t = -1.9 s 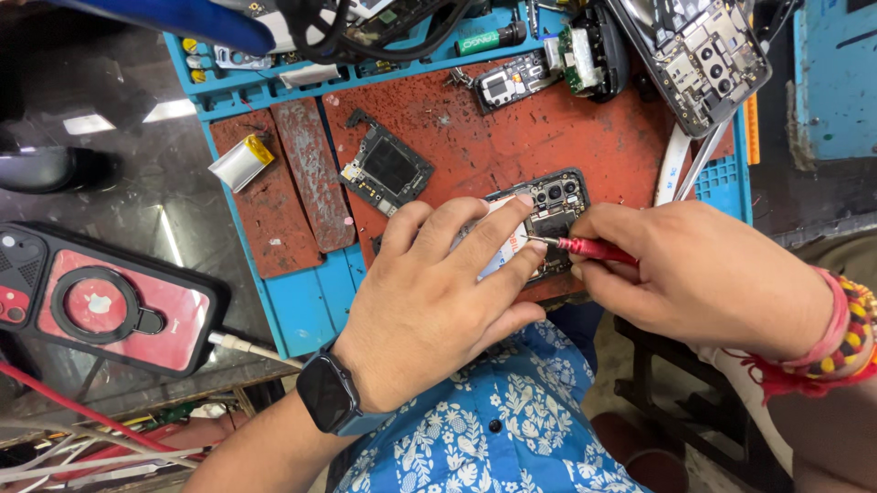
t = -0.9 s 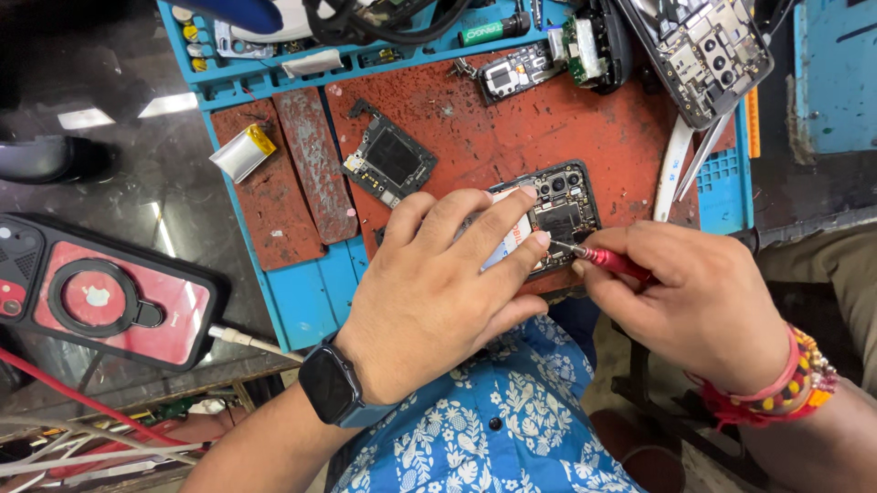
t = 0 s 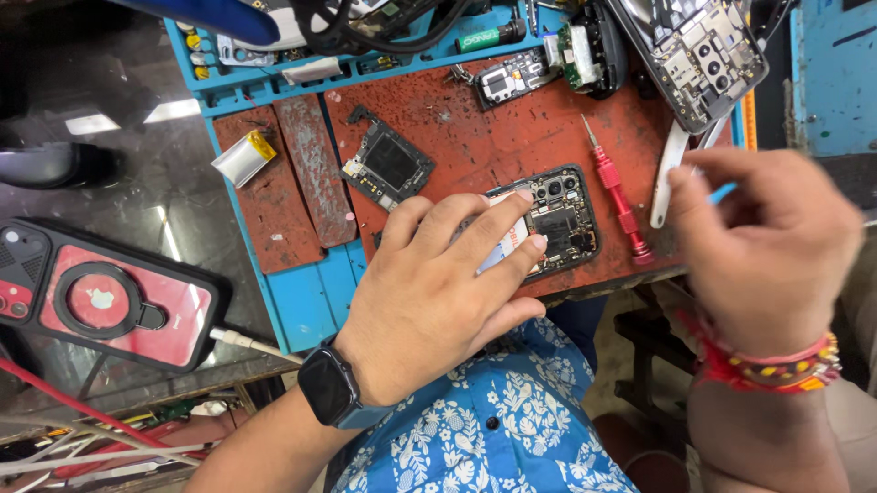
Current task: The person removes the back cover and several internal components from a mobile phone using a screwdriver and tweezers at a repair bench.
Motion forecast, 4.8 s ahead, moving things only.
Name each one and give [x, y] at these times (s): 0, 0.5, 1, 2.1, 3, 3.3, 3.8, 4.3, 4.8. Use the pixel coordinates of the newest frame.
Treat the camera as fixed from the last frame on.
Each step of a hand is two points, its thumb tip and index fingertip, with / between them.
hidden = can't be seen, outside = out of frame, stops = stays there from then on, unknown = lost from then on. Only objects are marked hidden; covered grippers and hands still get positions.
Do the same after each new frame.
metal tweezers: [713, 136] [721, 146] [783, 244] [642, 332] [632, 327] [629, 329] [635, 335] [729, 372] [615, 297]
right hand: [672, 172]/[691, 161] [719, 182]/[762, 126] [762, 252]/[775, 246] [595, 305]/[629, 298] [588, 312]/[619, 301] [585, 316]/[616, 306] [596, 317]/[627, 305] [681, 349]/[662, 326] [576, 270]/[582, 246]

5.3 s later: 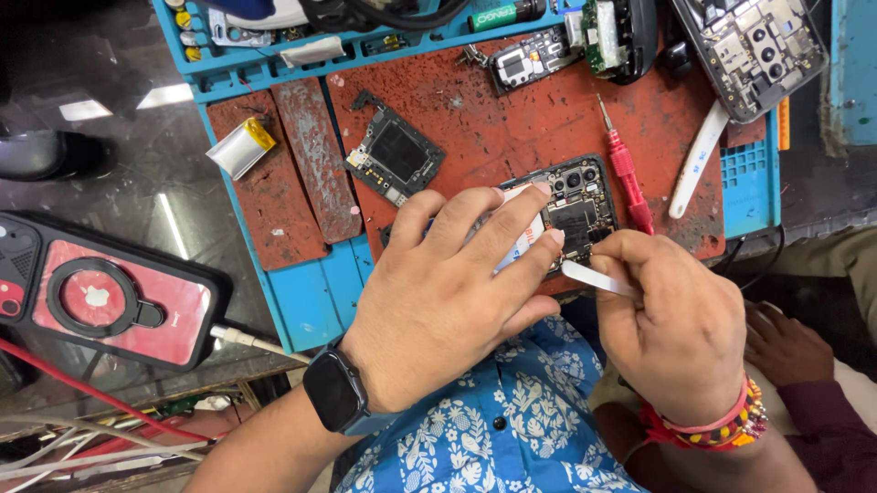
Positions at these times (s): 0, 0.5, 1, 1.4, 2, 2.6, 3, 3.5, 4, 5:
metal tweezers: [625, 289] [653, 248] [724, 164] [788, 178] [656, 341] [669, 344] [643, 355] [593, 336] [601, 342] [595, 334]
right hand: [597, 261]/[606, 253] [643, 231]/[647, 221] [687, 156]/[687, 141] [752, 157]/[733, 161] [613, 308]/[654, 327] [610, 301]/[669, 305] [587, 303]/[619, 324] [552, 301]/[563, 325] [548, 316]/[555, 321] [548, 308]/[547, 312]

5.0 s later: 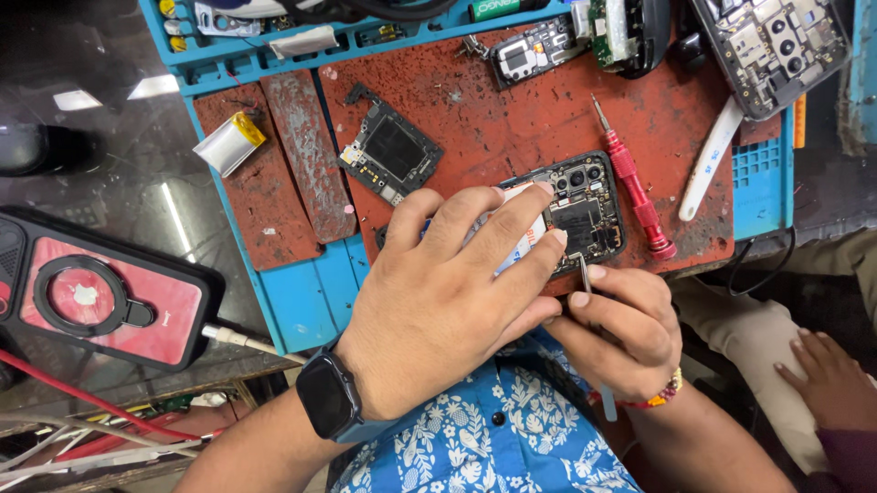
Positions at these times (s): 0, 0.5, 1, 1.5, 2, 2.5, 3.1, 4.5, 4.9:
metal tweezers: [598, 337] [625, 340] [625, 340] [659, 351] [645, 340] [642, 331] [645, 349] [664, 374] [690, 346]
right hand: [550, 309]/[549, 314] [567, 314]/[570, 318] [571, 309]/[571, 314] [590, 314]/[603, 313] [582, 311]/[588, 314] [584, 301]/[588, 310] [581, 321]/[597, 317] [590, 359]/[578, 265] [652, 315]/[588, 266]

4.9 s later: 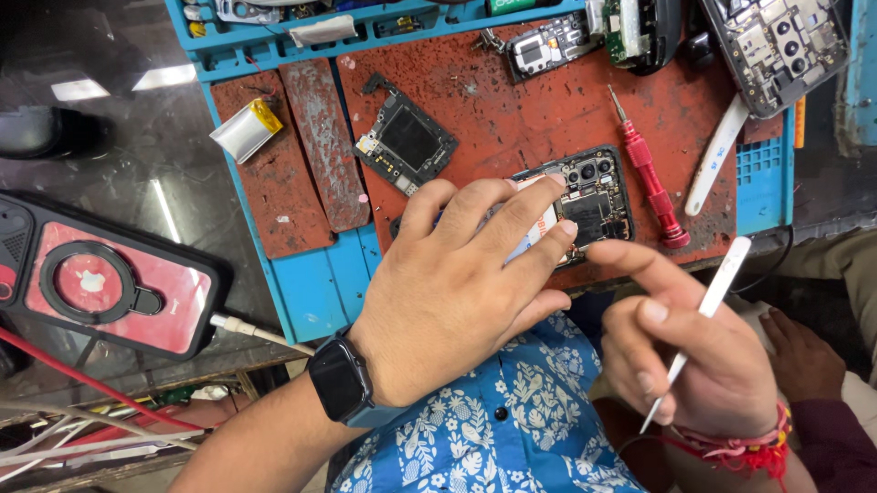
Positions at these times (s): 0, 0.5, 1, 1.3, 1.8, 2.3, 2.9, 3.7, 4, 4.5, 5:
metal tweezers: [695, 333] [701, 337] [769, 328] [733, 335] [721, 331] [715, 306] [709, 310] [624, 353] [663, 344] [668, 337] [622, 348]
right hand: [658, 303]/[595, 257] [655, 315]/[594, 261] [705, 311]/[727, 270] [650, 306]/[699, 281] [628, 287]/[670, 265] [620, 277]/[649, 265] [617, 282]/[641, 273] [577, 301]/[593, 301] [601, 290]/[619, 294] [602, 288]/[614, 284] [579, 292]/[594, 298]

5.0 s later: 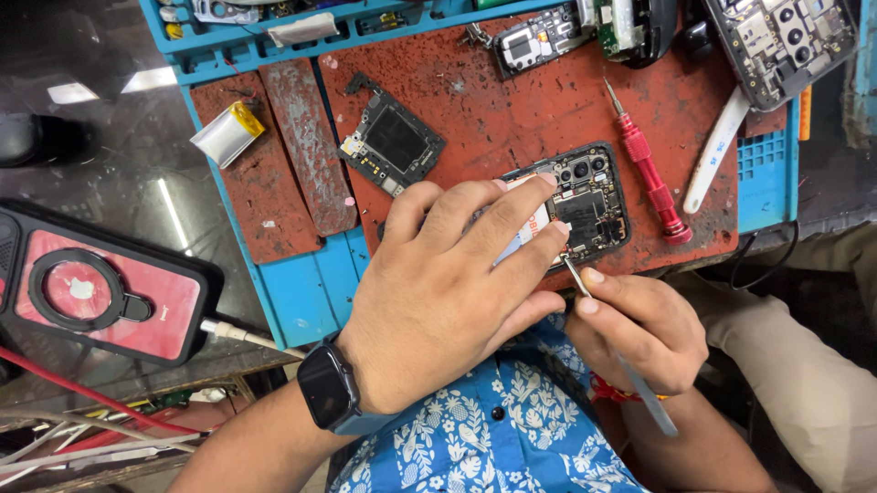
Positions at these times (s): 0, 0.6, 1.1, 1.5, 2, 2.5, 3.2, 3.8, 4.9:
metal tweezers: [619, 349] [653, 347] [640, 345] [636, 341] [632, 339] [606, 336] [643, 341] [617, 336] [653, 341]
right hand: [575, 291]/[590, 298] [593, 286]/[617, 294] [591, 285]/[611, 292] [588, 283]/[605, 290] [586, 287]/[605, 292] [568, 288]/[581, 296] [589, 282]/[610, 288] [578, 281]/[592, 291] [605, 278]/[622, 280]

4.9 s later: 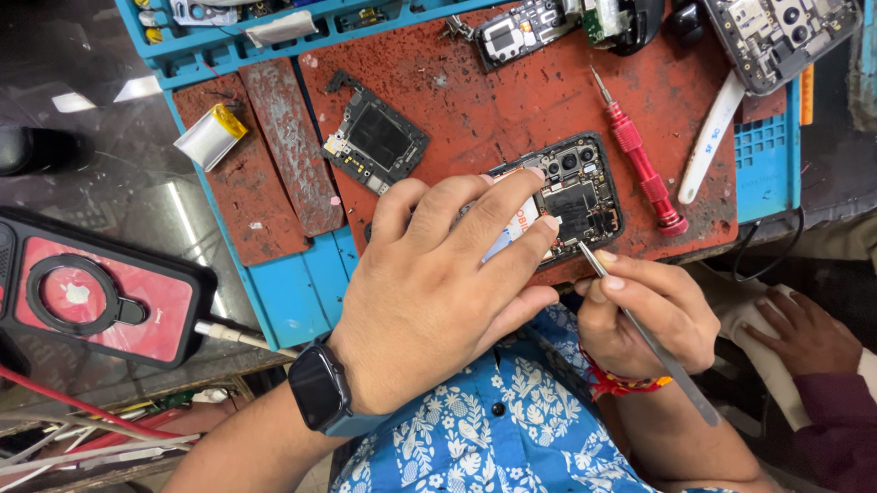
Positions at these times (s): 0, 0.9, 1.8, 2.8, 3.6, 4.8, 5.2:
metal tweezers: [648, 334] [778, 378] [622, 262] [669, 364] [714, 317] [722, 295] [717, 277]
right hand: [600, 271]/[616, 273] [679, 309]/[712, 284] [584, 253]/[575, 229] [608, 331]/[622, 312] [628, 288]/[714, 242] [622, 277]/[737, 222] [612, 271]/[761, 189]

